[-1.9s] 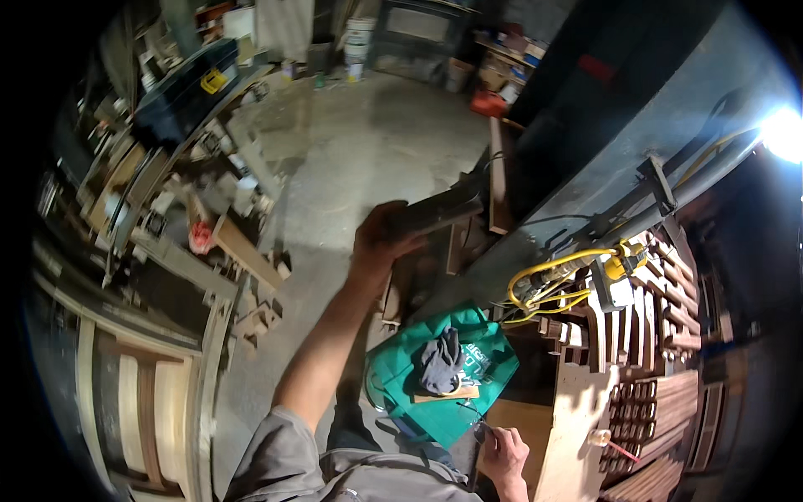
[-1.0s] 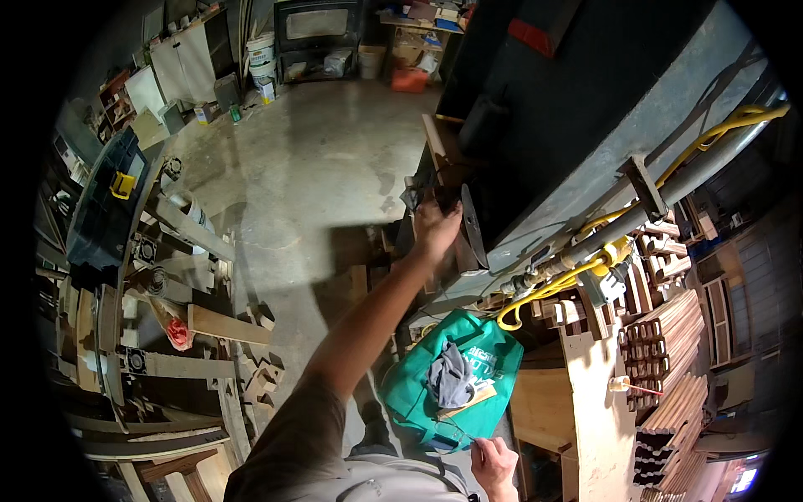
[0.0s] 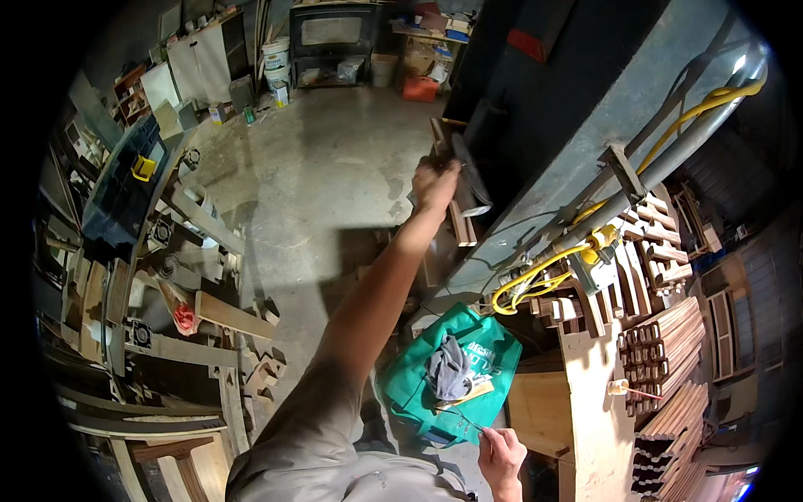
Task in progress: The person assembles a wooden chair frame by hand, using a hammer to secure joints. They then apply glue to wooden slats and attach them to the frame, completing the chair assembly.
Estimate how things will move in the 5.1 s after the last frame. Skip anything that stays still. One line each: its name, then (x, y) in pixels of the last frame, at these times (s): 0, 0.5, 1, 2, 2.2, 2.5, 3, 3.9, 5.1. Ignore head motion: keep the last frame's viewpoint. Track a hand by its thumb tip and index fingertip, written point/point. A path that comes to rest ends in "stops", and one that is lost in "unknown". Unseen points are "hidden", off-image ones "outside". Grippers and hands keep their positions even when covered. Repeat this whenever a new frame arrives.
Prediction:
thin-framed eyeglasses: (457, 422) (466, 412) (414, 461) hidden hidden hidden hidden hidden hidden
left hand: (453, 162)/(445, 163) (475, 159)/(466, 150) (387, 469)/(391, 458) unknown
right hand: (483, 435)/(485, 431) (492, 426)/(491, 419) (453, 447)/(451, 451) unknown

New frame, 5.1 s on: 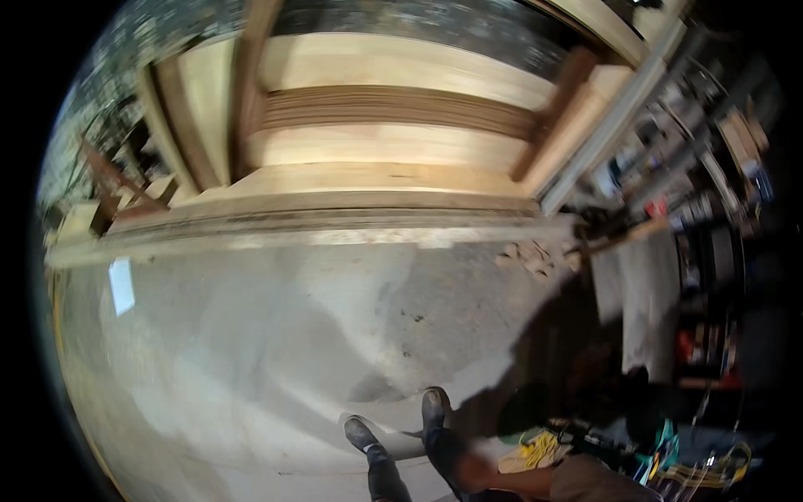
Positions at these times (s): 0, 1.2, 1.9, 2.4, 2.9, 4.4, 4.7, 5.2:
thin-framed eyeglasses: hidden hidden hidden hidden (724, 489) (763, 410) (757, 419) hidden

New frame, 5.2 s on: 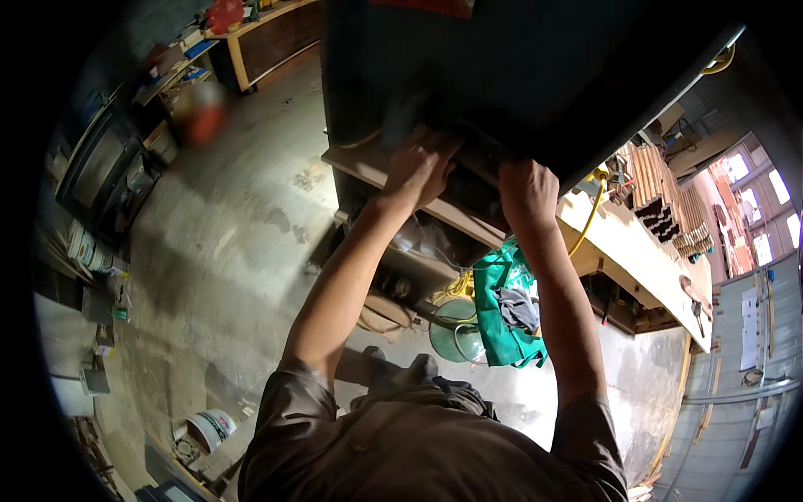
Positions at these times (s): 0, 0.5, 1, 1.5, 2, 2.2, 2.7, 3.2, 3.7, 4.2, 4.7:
left hand: (448, 163)/(461, 138) (466, 171)/(475, 140) (453, 171)/(467, 156) (417, 156)/(422, 153) (528, 376)/(531, 375) (555, 395)/(559, 395) (590, 379)/(591, 380) (624, 385)/(623, 385) (628, 383)/(625, 380) (648, 415)/(644, 413) (633, 419)/(629, 417)
right hand: (514, 175)/(512, 175) (511, 176)/(509, 173) (550, 310)/(558, 311) outside outside outside outside/(659, 499) (563, 457)/(556, 459) (599, 468)/(596, 468) (616, 479)/(613, 480) (623, 471)/(623, 473)

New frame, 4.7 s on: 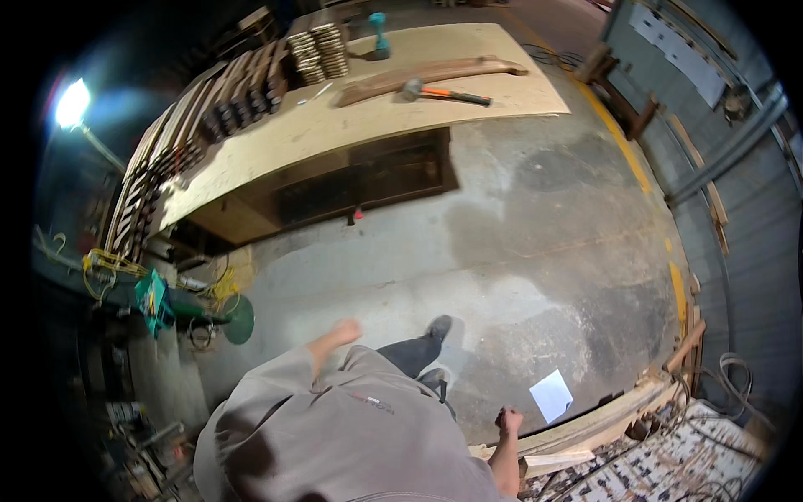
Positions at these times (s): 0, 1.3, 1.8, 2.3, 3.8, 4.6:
pinkish-brown wooden chair leg with mortise: (237, 86) (237, 86) (237, 86) (237, 83) (273, 169) (263, 172)
left hand: (358, 335)/(354, 334) (257, 199)/(257, 197) (224, 117)/(222, 116) (243, 104)/(235, 106) (141, 215)/(135, 214) (130, 237)/(128, 231)
right hand: (502, 408)/(502, 412) (381, 215)/(387, 222) (335, 166)/(339, 168) (295, 168)/(298, 168) (286, 161)/(291, 152) (277, 163)/(283, 147)

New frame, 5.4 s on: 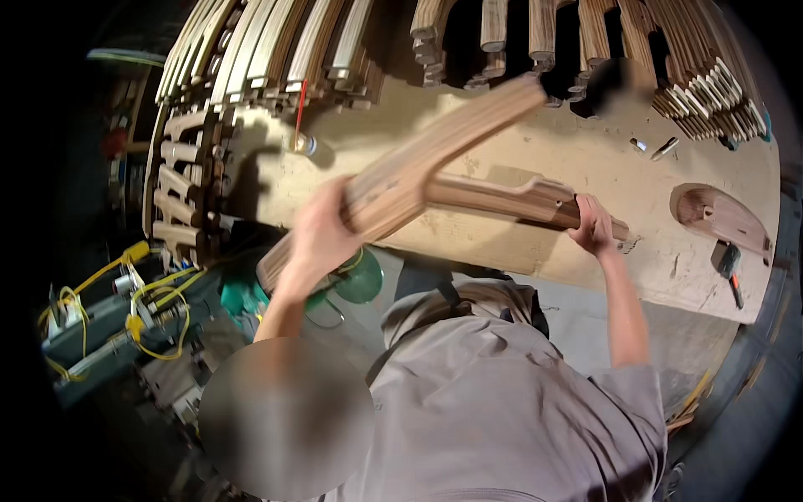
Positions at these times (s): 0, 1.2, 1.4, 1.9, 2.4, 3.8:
pinkish-brown wooden chair leg with mortise: (514, 202) (507, 213) (526, 234) (578, 179) (508, 174) (391, 182)
darker brown wooden chair leg with mortise: (401, 176) (509, 167) (503, 171) (497, 194) (504, 196) (399, 200)
left hand: (363, 233)/(340, 185) (500, 181)/(507, 159) (493, 185)/(497, 164) (472, 201)/(473, 179) (493, 204)/(488, 163) (413, 199)/(401, 162)
right hand: (567, 224)/(568, 196) (565, 224)/(560, 208) (585, 251)/(585, 233) (656, 248)/(670, 229) (567, 189)/(563, 162) (483, 186)/(473, 153)

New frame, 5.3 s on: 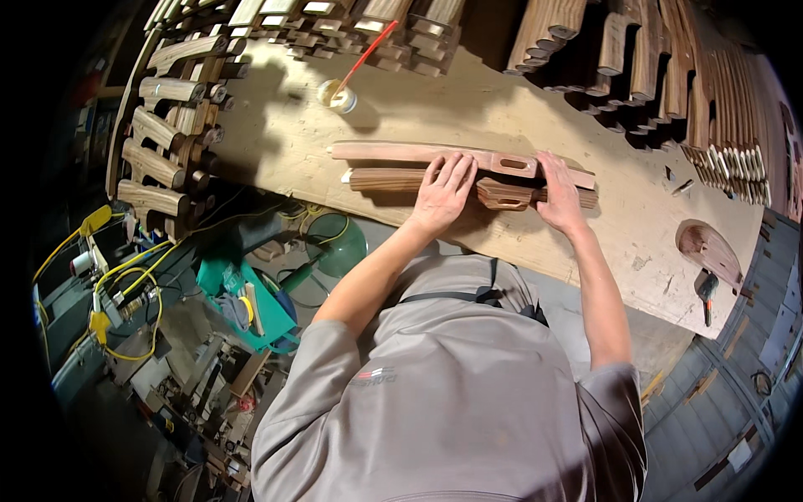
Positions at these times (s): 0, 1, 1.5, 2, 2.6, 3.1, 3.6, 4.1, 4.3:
pinkish-brown wooden chair leg with mortise: (467, 159) (462, 155) (475, 145) (714, 190) (720, 322) (749, 301) (743, 226) (757, 220) (757, 220)
darker brown wooden chair leg with mortise: (470, 187) (467, 186) (473, 183) (482, 177) (476, 174) (483, 178) (450, 190) (457, 194) (465, 179)
left hand: (462, 187)/(471, 163) (464, 192)/(471, 175) (462, 186)/(469, 168) (450, 177)/(458, 158) (452, 180)/(463, 159) (458, 184)/(466, 165) (436, 192)/(434, 174) (441, 194)/(440, 179) (445, 181)/(444, 165)
right hand: (541, 198)/(539, 155) (531, 173)/(537, 145) (525, 168)/(533, 143) (643, 258)/(669, 253) (670, 295)/(676, 298) (696, 267)/(709, 273) (720, 221)/(727, 224) (731, 229)/(733, 225) (698, 177)/(699, 168)

